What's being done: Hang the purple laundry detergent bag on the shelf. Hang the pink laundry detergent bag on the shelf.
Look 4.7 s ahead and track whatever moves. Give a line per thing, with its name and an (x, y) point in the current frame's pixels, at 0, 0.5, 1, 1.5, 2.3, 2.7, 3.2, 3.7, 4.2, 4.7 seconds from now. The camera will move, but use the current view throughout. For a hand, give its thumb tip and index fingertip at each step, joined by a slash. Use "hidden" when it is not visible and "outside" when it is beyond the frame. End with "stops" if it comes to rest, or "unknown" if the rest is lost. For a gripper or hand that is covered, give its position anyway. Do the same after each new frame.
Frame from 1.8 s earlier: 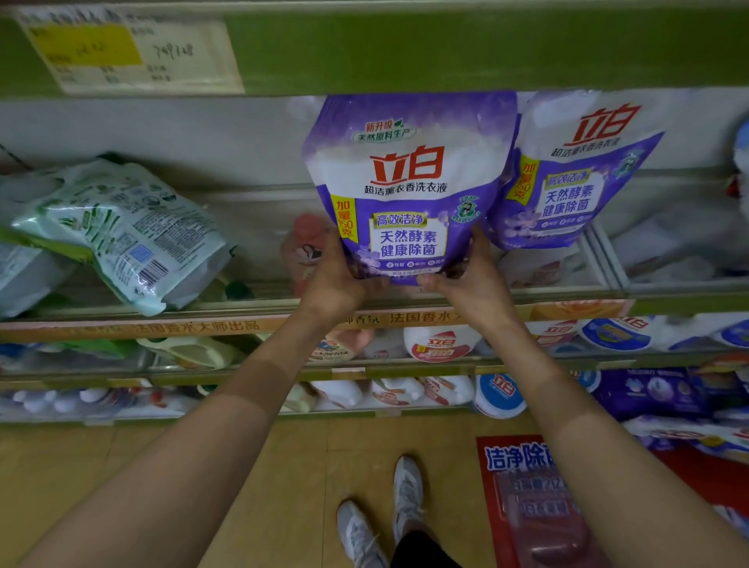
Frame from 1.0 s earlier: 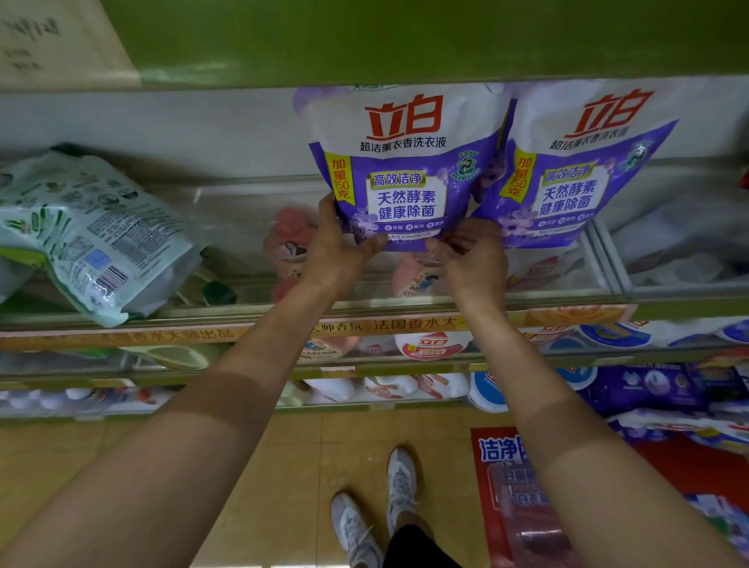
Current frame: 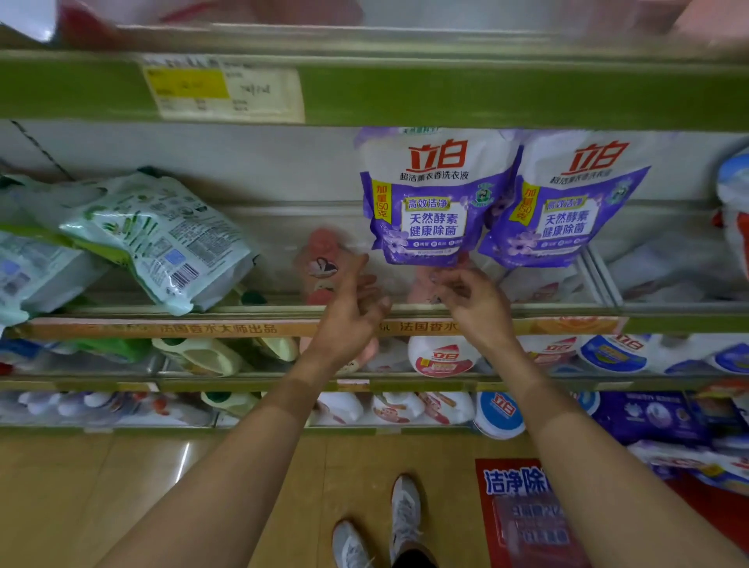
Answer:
left hand: (388, 299)/(368, 254) (373, 308)/(350, 267) (371, 255)/(350, 229) (369, 191)/(357, 150) outside outside outside outside outside outside
right hand: (439, 289)/(439, 283) (414, 305)/(419, 290) (385, 274)/(381, 256) (381, 203)/(364, 177) outside outside outside outside outside outside

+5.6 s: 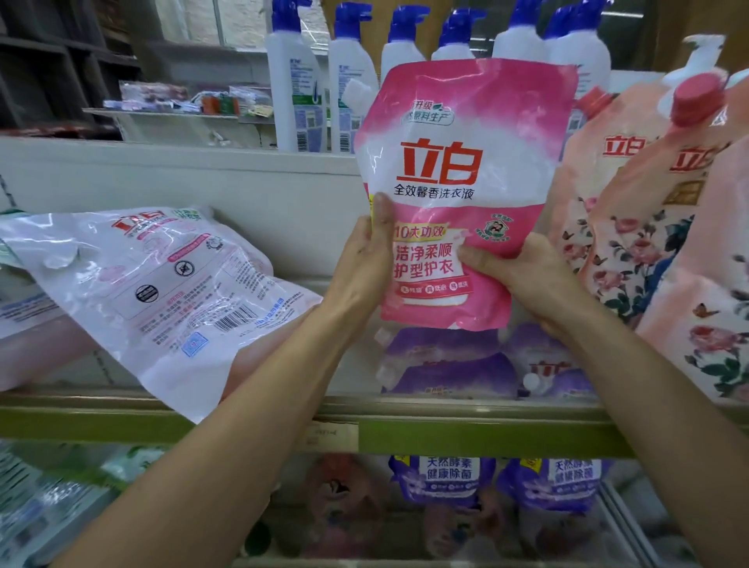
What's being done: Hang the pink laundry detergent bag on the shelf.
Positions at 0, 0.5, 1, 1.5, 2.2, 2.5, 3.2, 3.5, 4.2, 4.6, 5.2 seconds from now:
pink detergent bag: (454, 193) (453, 195) (456, 189) (450, 196) (451, 193) (451, 195) (449, 196) (448, 196) (438, 189) (432, 192) (446, 187)
left hand: (390, 194)/(409, 212) (381, 215)/(399, 222) (356, 214)/(372, 229) (359, 211)/(378, 221) (414, 225)/(396, 218) (420, 227)/(409, 221) (403, 228)/(396, 221) (364, 232)/(384, 235) (343, 214)/(363, 217) (334, 141)/(355, 153) (352, 132)/(371, 149)
right hand: (461, 252)/(461, 233) (506, 225)/(528, 226) (521, 219)/(527, 232) (521, 239)/(527, 218) (453, 294)/(502, 253) (457, 291)/(501, 252) (457, 289)/(496, 254) (488, 248)/(497, 236) (493, 238)/(502, 224) (510, 188)/(500, 189) (518, 188)/(512, 192)

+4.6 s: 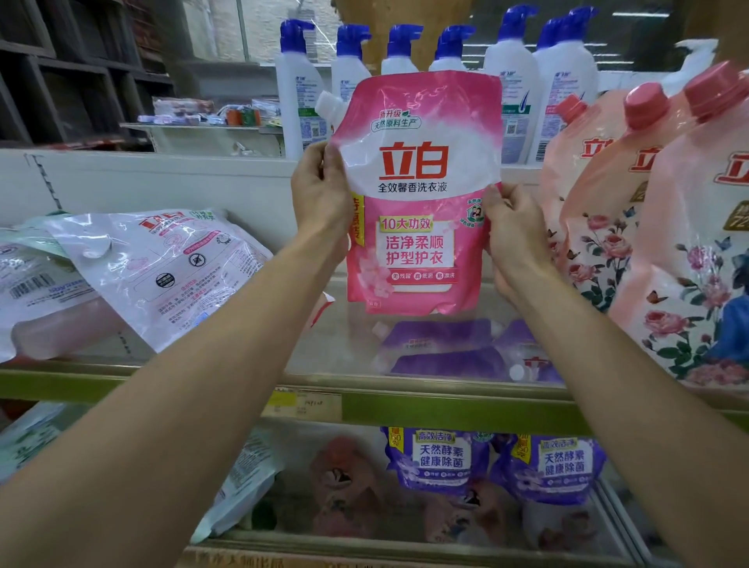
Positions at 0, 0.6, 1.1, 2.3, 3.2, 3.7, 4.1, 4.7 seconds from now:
pink detergent bag: (417, 193) (431, 189) (430, 190) (442, 183) (433, 182) stops
left hand: (329, 149)/(347, 159) (345, 141)/(362, 155) (393, 225)/(363, 215) (420, 272)/(376, 206) (426, 271)/(372, 214) (408, 277)/(353, 225) (341, 257)/(322, 200) (119, 275)/(134, 271)
right hand: (490, 189)/(480, 190) (498, 189)/(492, 192) (439, 245)/(481, 219) (449, 288)/(479, 247) (442, 284)/(488, 251) (405, 275)/(421, 263) (333, 280)/(323, 259) (152, 322)/(220, 270)

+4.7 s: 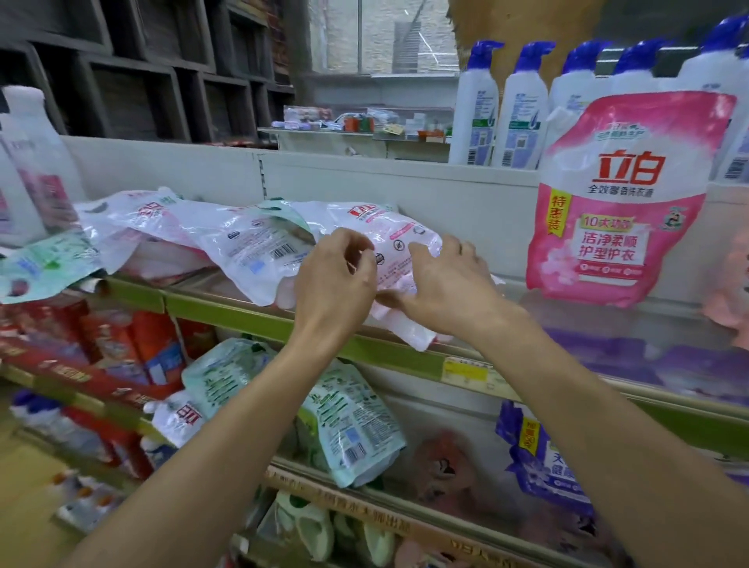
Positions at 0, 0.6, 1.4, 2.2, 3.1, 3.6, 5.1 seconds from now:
pink detergent bag: (386, 252) (377, 242) (453, 238) (537, 214) (527, 211) (525, 211) (548, 213)
left hand: (365, 249)/(370, 248) (352, 256)/(338, 246) (428, 235)/(408, 225) (490, 219)/(479, 212) (435, 191)/(450, 199) (452, 159)/(463, 178) (497, 319)/(510, 272)
right hand: (376, 291)/(416, 255) (370, 297)/(416, 228) (449, 245)/(457, 245) (524, 266)/(536, 238) (609, 168)/(607, 221) (605, 225)/(590, 249) (546, 327)/(546, 294)

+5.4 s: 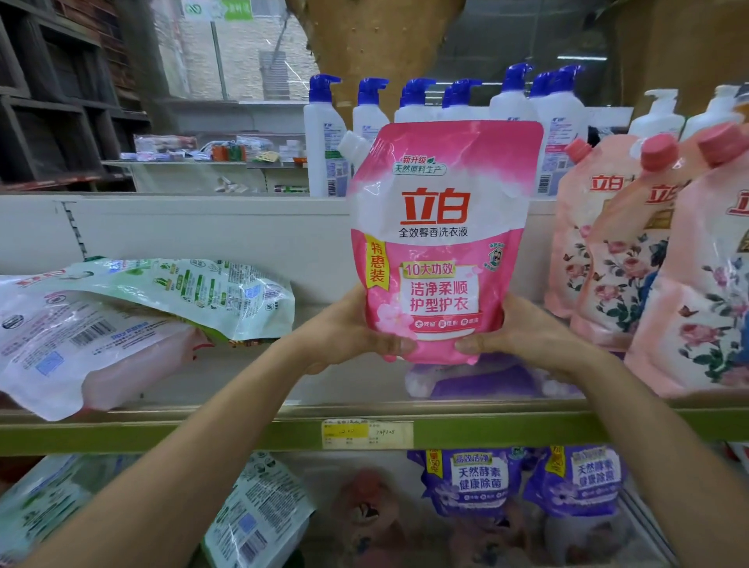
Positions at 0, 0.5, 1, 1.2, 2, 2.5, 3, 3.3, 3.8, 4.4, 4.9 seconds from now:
pink detergent bag: (441, 240) (477, 236) (476, 233) (476, 233) (480, 231) (483, 230) stops
left hand: (412, 351)/(411, 288) (455, 333)/(451, 279) (457, 332)/(431, 286) (458, 332)/(434, 288) (469, 305)/(437, 284) (439, 302)/(414, 290) (435, 317)/(422, 306) (432, 313)/(421, 315) (378, 367)/(391, 365) (231, 485)/(252, 493) (205, 519)/(216, 505)
right hand: (450, 349)/(447, 307) (491, 336)/(503, 295) (496, 331)/(511, 299) (500, 330)/(513, 295) (509, 329)/(544, 305) (492, 336)/(490, 340) (484, 352)/(482, 357) (470, 354)/(467, 358) (371, 415)/(358, 400) (249, 540)/(232, 517) (245, 552)/(238, 520)

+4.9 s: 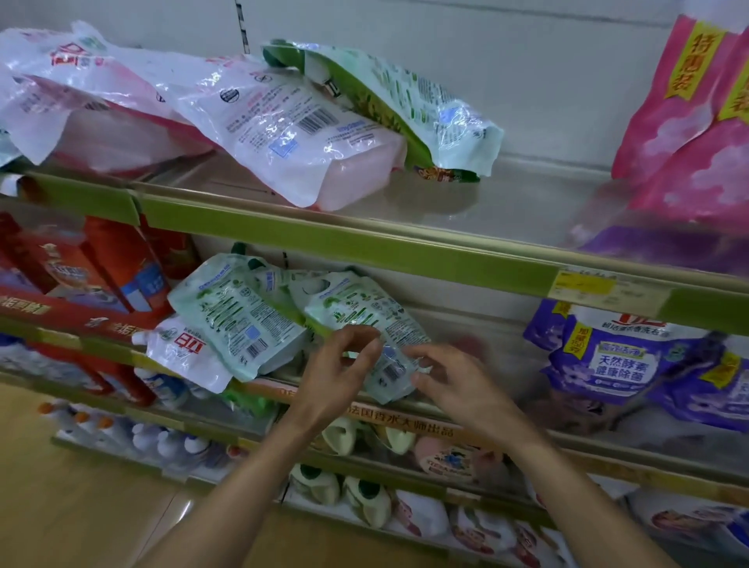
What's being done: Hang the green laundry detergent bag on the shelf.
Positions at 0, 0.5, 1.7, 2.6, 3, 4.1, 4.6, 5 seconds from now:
green detergent bag: (369, 322) (361, 323) (411, 338) (455, 336) (448, 344) (451, 350) (443, 337) (445, 338)
left hand: (378, 338)/(379, 330) (356, 332)/(337, 317) (387, 349)/(363, 315) (467, 362)/(431, 304) (407, 314)/(429, 318) (406, 316)/(418, 311) (386, 300)/(398, 304) (402, 287)/(409, 294)
right hand: (410, 372)/(400, 346) (368, 354)/(396, 310) (417, 342)/(422, 337) (436, 384)/(483, 335) (431, 387)/(464, 343) (479, 363)/(473, 357) (504, 346)/(504, 343) (502, 350)/(497, 357)

